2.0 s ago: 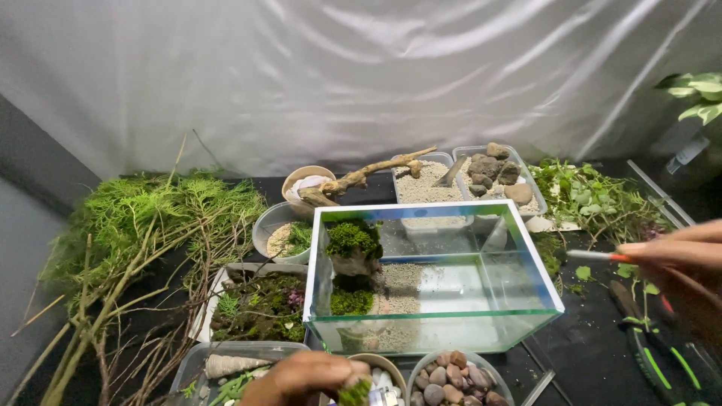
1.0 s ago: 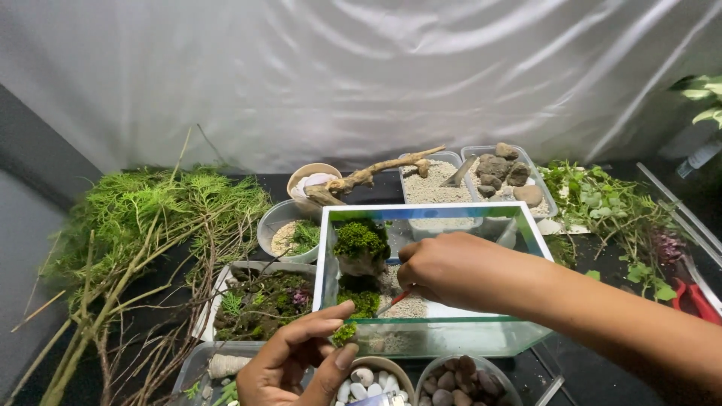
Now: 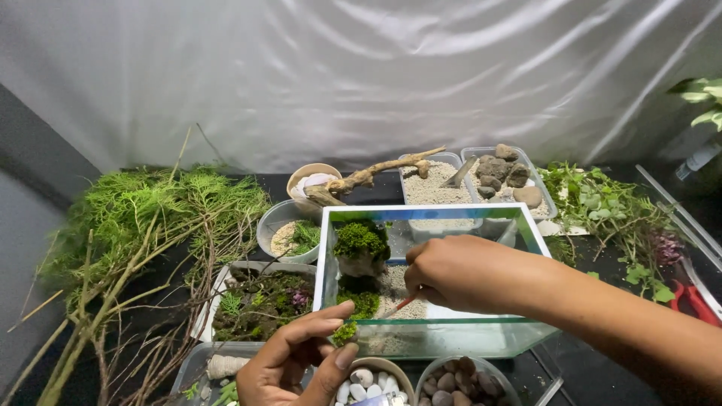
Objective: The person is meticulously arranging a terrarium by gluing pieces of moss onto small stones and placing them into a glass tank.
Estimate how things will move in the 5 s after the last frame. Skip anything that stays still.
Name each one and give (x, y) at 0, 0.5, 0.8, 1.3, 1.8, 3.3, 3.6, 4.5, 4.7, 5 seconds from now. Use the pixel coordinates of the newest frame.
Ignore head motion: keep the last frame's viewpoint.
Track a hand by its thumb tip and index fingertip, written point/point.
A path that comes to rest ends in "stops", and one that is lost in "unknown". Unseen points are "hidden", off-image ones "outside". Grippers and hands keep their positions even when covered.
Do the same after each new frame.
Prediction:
small red-handled brush: (406, 301) (408, 302) (418, 288) (410, 292) (408, 291) (406, 303) stops
right hand: (418, 294)/(420, 299) (420, 295)/(427, 301) (434, 275)/(448, 288) (421, 283)/(434, 292) (426, 281)/(436, 290) (421, 297)/(416, 301) (421, 298)/(421, 305) (420, 297)/(410, 306) (423, 298)/(424, 309) (425, 293)/(423, 302)

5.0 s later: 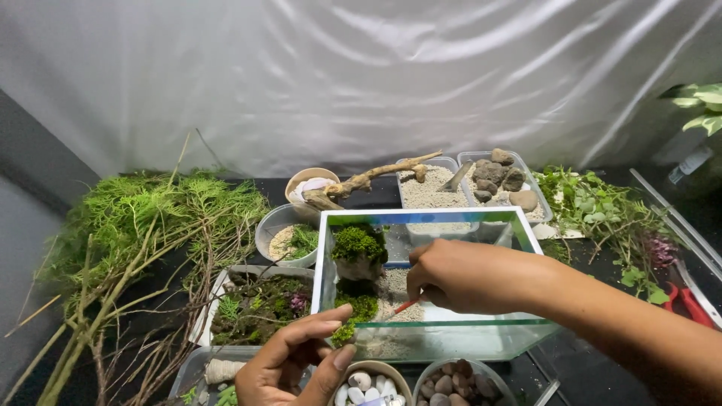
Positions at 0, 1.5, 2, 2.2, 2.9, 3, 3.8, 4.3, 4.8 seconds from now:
small red-handled brush: (404, 306) (423, 287) hidden hidden hidden hidden outside stops
small green moss tuft: (343, 335) (343, 336) (347, 348) (353, 356) (384, 380) (388, 382) (399, 394) outside hidden
left hand: (347, 345)/(337, 327) (348, 348)/(338, 324) (354, 364)/(341, 339) (364, 369)/(349, 349) outside/(372, 377) (375, 401)/(370, 382) outside/(408, 360) outside/(443, 387) outside/(483, 382)
right hand: (422, 296)/(420, 305) (441, 280)/(444, 291) outside outside outside/(559, 404) outside (571, 374)/(561, 360) (567, 381)/(551, 353) (562, 386)/(541, 350)

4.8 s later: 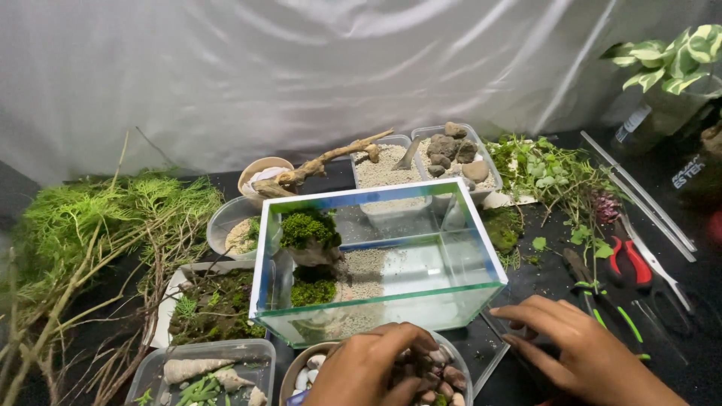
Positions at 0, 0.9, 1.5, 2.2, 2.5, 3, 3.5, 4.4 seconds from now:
small green moss tuft: hidden hidden hidden (400, 362) (395, 364) (396, 374) (387, 388) (400, 390)
left hand: (411, 383)/(430, 348) (416, 365)/(434, 344) (418, 372)/(429, 344) (393, 377)/(366, 367) (389, 370)/(360, 367) (387, 384)/(375, 354) (357, 365)/(348, 350) (351, 366)/(345, 352)
right hand: (512, 344)/(492, 312) (514, 343)/(490, 314) (519, 343)/(496, 312) (452, 394)/(449, 355) (413, 384)/(407, 359) (415, 382)/(403, 365) (396, 392)/(396, 386) (452, 371)/(446, 366)

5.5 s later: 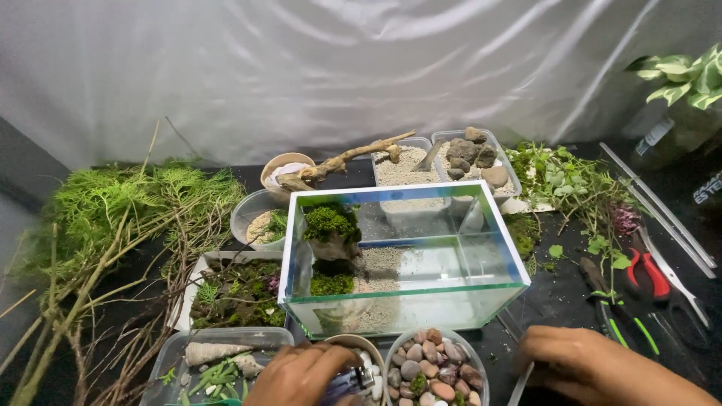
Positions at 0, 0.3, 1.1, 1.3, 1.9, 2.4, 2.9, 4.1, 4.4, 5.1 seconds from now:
purple lighter: (341, 386) (343, 385) (356, 385) (355, 380) (359, 374) (348, 382) hidden (355, 376) stops
translucent hot glue stick: (519, 387) (590, 378) (592, 333) (568, 341) (550, 337) (518, 356) (552, 339) (476, 341) (475, 338) (477, 334)
left hand: (368, 392)/(357, 363) (366, 390)/(369, 347) (376, 390)/(371, 361) (378, 386)/(373, 353) (408, 382)/(411, 342) (406, 374)/(401, 356) (360, 333)/(385, 368) (375, 358)/(386, 359) (365, 354)/(382, 366) (364, 352)/(382, 366)
right hand: (528, 377)/(519, 377) (562, 366)/(547, 369) (629, 362)/(589, 352) (593, 371)/(568, 346) (552, 342)/(571, 326) outside/(521, 338) (504, 348)/(464, 318) (425, 378)/(414, 340) (422, 377)/(414, 341) (424, 378)/(415, 348)

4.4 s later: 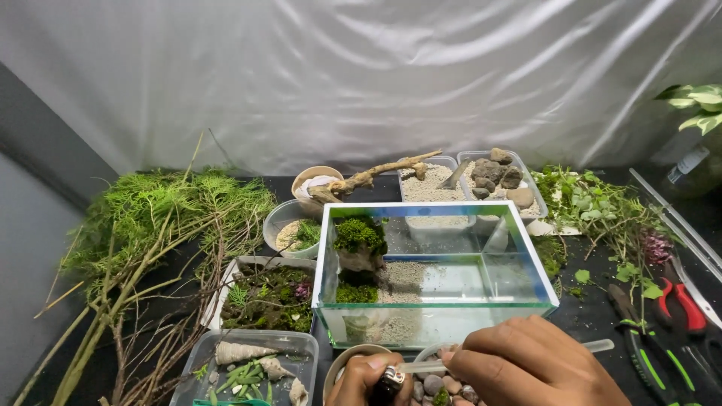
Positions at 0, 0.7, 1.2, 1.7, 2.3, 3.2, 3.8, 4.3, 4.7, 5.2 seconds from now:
translucent hot glue stick: (507, 356) (509, 353) (507, 353) (505, 355) (504, 361) stops

